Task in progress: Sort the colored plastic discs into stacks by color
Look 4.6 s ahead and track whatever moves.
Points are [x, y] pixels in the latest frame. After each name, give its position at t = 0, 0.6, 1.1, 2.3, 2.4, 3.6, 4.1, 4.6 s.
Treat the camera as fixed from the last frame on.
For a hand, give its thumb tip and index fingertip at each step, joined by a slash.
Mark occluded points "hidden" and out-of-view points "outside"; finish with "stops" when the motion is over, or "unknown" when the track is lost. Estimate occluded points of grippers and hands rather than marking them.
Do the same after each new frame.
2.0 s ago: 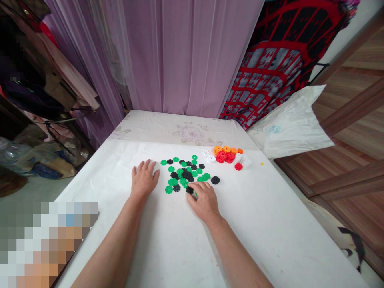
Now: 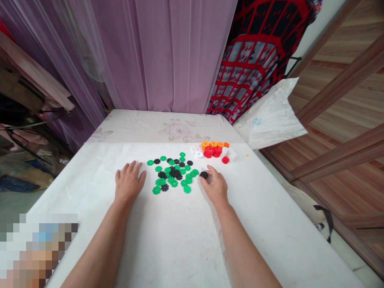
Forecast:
black plastic disc: [165, 187] [165, 187] [167, 189] [210, 170] [210, 171] [204, 173] stops
right hand: [203, 176]/[206, 166] [168, 190]/[164, 189] [168, 192]/[166, 186] [209, 168]/[211, 169] [211, 168]/[214, 168] [203, 177]/[203, 170] stops

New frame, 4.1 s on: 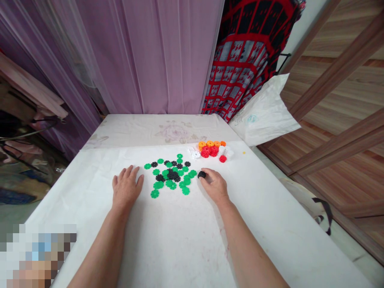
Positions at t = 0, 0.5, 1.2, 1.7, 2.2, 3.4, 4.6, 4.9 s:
black plastic disc: hidden hidden hidden [169, 179] [169, 179] [193, 171] [200, 174] [201, 175]
left hand: [141, 175]/[139, 167] [142, 175]/[141, 166] [168, 188]/[171, 184] [166, 203]/[170, 192] [168, 197]/[171, 192] [192, 174]/[190, 170] [157, 179]/[158, 174] [153, 180]/[155, 175]
right hand: [202, 177]/[200, 171] [201, 179]/[200, 170] [205, 173]/[200, 169] [182, 190]/[177, 189] [189, 189]/[183, 190] [216, 174]/[210, 175] [198, 176]/[203, 167] [196, 175]/[197, 170]

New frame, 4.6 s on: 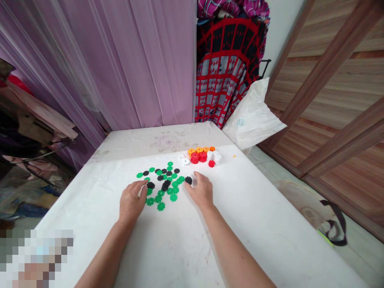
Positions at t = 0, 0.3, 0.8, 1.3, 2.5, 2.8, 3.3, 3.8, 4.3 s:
stack of black discs: [188, 181] [189, 182] [189, 181] [190, 182] [200, 170] [199, 168] [198, 169] [198, 169] [199, 166]
right hand: [187, 182]/[192, 173] [185, 182]/[187, 176] [187, 182]/[187, 178] [190, 187]/[193, 182] [200, 174]/[203, 172] [199, 172]/[202, 171] [200, 174]/[202, 170] [197, 179]/[196, 177] [199, 174]/[198, 172]

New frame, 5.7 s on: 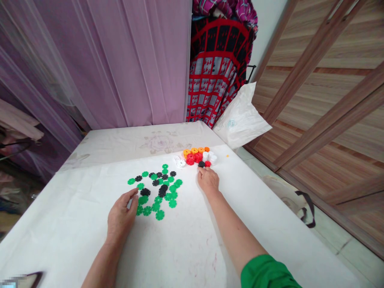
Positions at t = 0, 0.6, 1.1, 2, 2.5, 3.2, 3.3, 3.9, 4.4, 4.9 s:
black plastic disc: hidden hidden [165, 188] [170, 187] [190, 176] [185, 181] [184, 182] hidden hidden hidden
black plastic disc: [145, 192] [145, 192] [145, 192] [145, 192] [146, 196] [149, 194] [150, 196] [186, 178] stops
left hand: [136, 196]/[138, 190] [133, 196]/[137, 190] [138, 195]/[142, 189] [148, 199]/[148, 192] [146, 200]/[148, 193] [146, 198]/[147, 199] [147, 200]/[149, 201] [142, 195]/[145, 195] [136, 193]/[139, 193] [136, 193]/[139, 193]
right hand: [200, 172]/[198, 170] [200, 178]/[196, 175] [176, 187]/[173, 181] [170, 190]/[170, 185] [190, 178]/[190, 175] [164, 193]/[159, 185] [156, 199]/[151, 188] [185, 180]/[187, 176] stops

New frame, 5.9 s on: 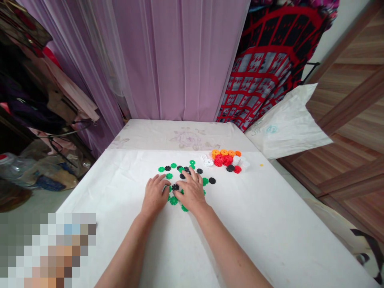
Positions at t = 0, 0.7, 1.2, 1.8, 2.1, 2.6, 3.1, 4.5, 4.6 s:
black plastic disc: [175, 187] [220, 176] [212, 179] [212, 179] [212, 179] [213, 179] [213, 179] hidden hidden
black plastic disc: hidden [190, 182] [190, 182] [190, 182] [190, 182] [190, 182] [189, 185] [213, 177] [212, 180]
right hand: [175, 190]/[176, 186] [219, 178]/[219, 177] [213, 181]/[213, 179] [213, 182]/[212, 179] [213, 181]/[212, 178] [201, 183]/[198, 181] [188, 190]/[187, 185] [216, 177]/[214, 176] [215, 178]/[213, 177]

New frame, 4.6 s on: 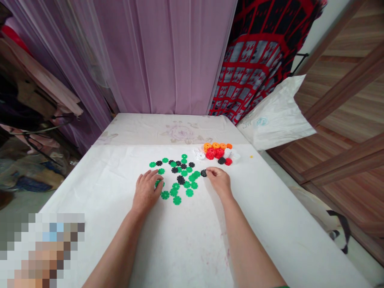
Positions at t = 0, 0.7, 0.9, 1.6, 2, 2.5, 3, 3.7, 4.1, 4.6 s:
black plastic disc: [181, 181] [181, 181] [181, 181] [181, 181] [182, 180] [210, 169] [205, 171] stops
right hand: [207, 171]/[205, 170] [205, 176]/[204, 171] [205, 175]/[204, 171] [181, 183]/[182, 180] [181, 183]/[182, 180] [209, 171]/[210, 170] [205, 174]/[205, 173] [205, 174]/[204, 172] [189, 178]/[188, 174] [179, 182]/[179, 179]

